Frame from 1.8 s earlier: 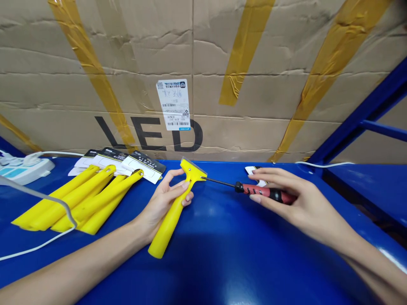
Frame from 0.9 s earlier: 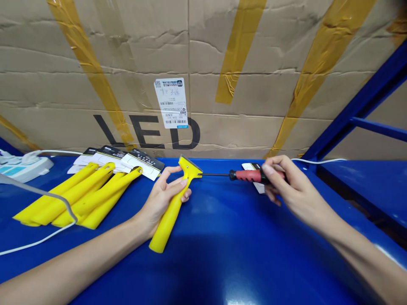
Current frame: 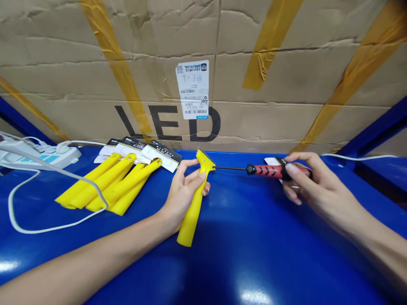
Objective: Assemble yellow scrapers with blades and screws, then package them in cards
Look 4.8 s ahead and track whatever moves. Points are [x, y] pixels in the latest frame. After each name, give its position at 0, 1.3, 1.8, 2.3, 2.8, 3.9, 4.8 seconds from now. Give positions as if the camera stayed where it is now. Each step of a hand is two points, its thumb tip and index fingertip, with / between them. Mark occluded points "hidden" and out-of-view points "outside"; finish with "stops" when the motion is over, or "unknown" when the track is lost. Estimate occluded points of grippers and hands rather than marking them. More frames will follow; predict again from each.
red and black screwdriver: [262, 170] [256, 169] [263, 172] [264, 170] [257, 172] [282, 166] [272, 168]
left hand: [211, 173]/[199, 162] [214, 172]/[198, 161] [215, 171]/[200, 161] [215, 171]/[201, 162] [213, 171]/[200, 163] [215, 173]/[204, 164] [220, 174]/[207, 166]
right hand: [284, 165]/[283, 162] [286, 163]/[278, 165] [287, 160]/[284, 168] [289, 166]/[280, 162] [287, 165]/[277, 166] [293, 163]/[292, 163] [287, 173]/[290, 163]

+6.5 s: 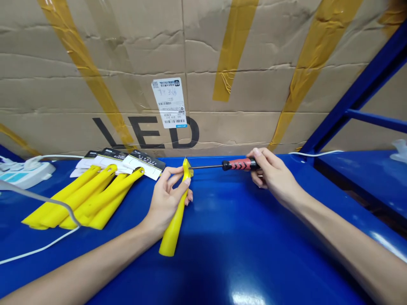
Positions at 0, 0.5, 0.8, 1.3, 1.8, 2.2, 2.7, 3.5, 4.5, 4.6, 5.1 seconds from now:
red and black screwdriver: [234, 164] [230, 166] [232, 167] [232, 169] [229, 170] [233, 168] [231, 165] [231, 171] [233, 178] stops
left hand: [194, 178]/[182, 174] [193, 178]/[181, 174] [194, 179]/[181, 175] [193, 177]/[181, 175] [192, 171]/[179, 171] [193, 174]/[182, 174] [192, 176]/[179, 172] [194, 177]/[182, 174] [192, 179]/[180, 176] [192, 179]/[180, 176] [195, 173]/[180, 165]
right hand: [249, 153]/[247, 156] [249, 161]/[247, 159] [250, 160]/[247, 158] [251, 158]/[248, 161] [248, 159]/[243, 163] [258, 155]/[253, 156] [245, 151]/[249, 161] [253, 165]/[248, 161] [245, 168]/[242, 178] [240, 182]/[240, 174] [244, 167]/[243, 178]

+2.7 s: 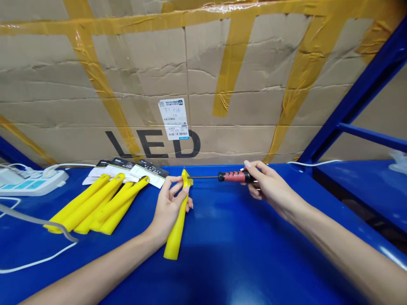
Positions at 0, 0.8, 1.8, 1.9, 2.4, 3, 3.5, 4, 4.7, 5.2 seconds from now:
yellow scraper: [180, 213] [180, 216] [180, 218] [180, 217] [178, 211] [189, 216] [198, 206] [196, 200] [192, 177] [192, 177]
red and black screwdriver: [230, 176] [230, 181] [233, 188] [232, 186] [234, 186] [233, 191] [231, 195] stops
black and white packaging card: [249, 173] [249, 173] [249, 173] [249, 173] [249, 173] [249, 173] [261, 177] [244, 181] [223, 197] [234, 187]
left hand: [194, 186]/[182, 183] [196, 188]/[185, 184] [194, 190]/[184, 186] [194, 189]/[183, 186] [196, 184]/[184, 176] [205, 186]/[192, 169] [211, 186]/[194, 162] [203, 181]/[198, 170] [193, 168]/[192, 169] [189, 167]/[190, 167]
right hand: [242, 165]/[246, 173] [249, 177]/[246, 173] [242, 180]/[241, 189] [237, 193]/[238, 185] [241, 179]/[241, 188] [232, 201]/[235, 195] [266, 185]/[258, 181] [247, 185]/[255, 186] [234, 196]/[235, 203] [238, 186]/[241, 198]

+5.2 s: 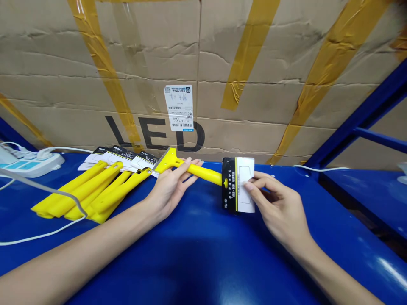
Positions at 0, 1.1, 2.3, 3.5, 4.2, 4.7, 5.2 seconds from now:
yellow scraper: [194, 169] [198, 166] [191, 172] [156, 162] [108, 176] [107, 171] [102, 180]
black and white packaging card: [238, 185] [190, 170] [203, 147] [181, 151] [112, 161] [114, 156] [110, 158]
yellow scraper in card sleeve: [125, 190] [125, 190] [125, 190] [125, 190] [121, 191] [115, 188] [116, 190]
left hand: [192, 159]/[192, 159] [182, 137]/[183, 137] [204, 172]/[195, 176] [166, 169]/[158, 171] [119, 171]/[109, 176] [114, 165]/[106, 167] [115, 169]/[112, 169]
right hand: [244, 184]/[245, 196] [195, 171]/[202, 155] [210, 140]/[220, 130] [187, 152]/[189, 151] [146, 180]/[147, 165] [139, 170]/[148, 160] [143, 172]/[147, 161]

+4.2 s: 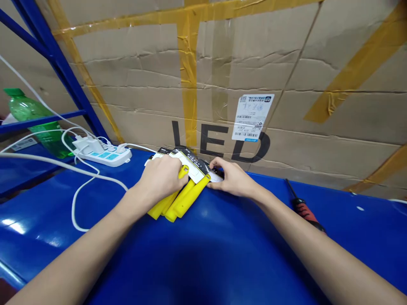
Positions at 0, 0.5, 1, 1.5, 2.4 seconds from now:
yellow scraper: [178, 176] [174, 171] [173, 179] [178, 184] [176, 200]
yellow scraper in card sleeve: [192, 194] [187, 190] [185, 191] [185, 195] [186, 204]
left hand: [188, 173]/[177, 176] [182, 166]/[173, 166] [185, 171]/[181, 170] [192, 178]/[187, 176] [201, 178]/[196, 180]
right hand: [209, 186]/[210, 170] [203, 174]/[209, 166] [205, 177]/[206, 166] [209, 180]/[207, 168] [218, 176]/[220, 177]

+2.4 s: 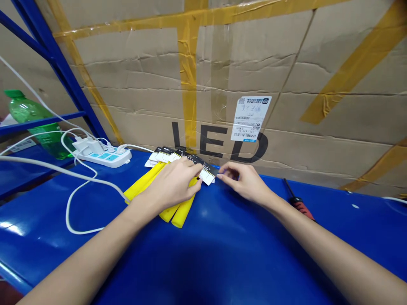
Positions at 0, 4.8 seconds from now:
yellow scraper: [177, 200] [186, 206]
right hand: [218, 176]/[219, 177] [317, 268]/[315, 275]

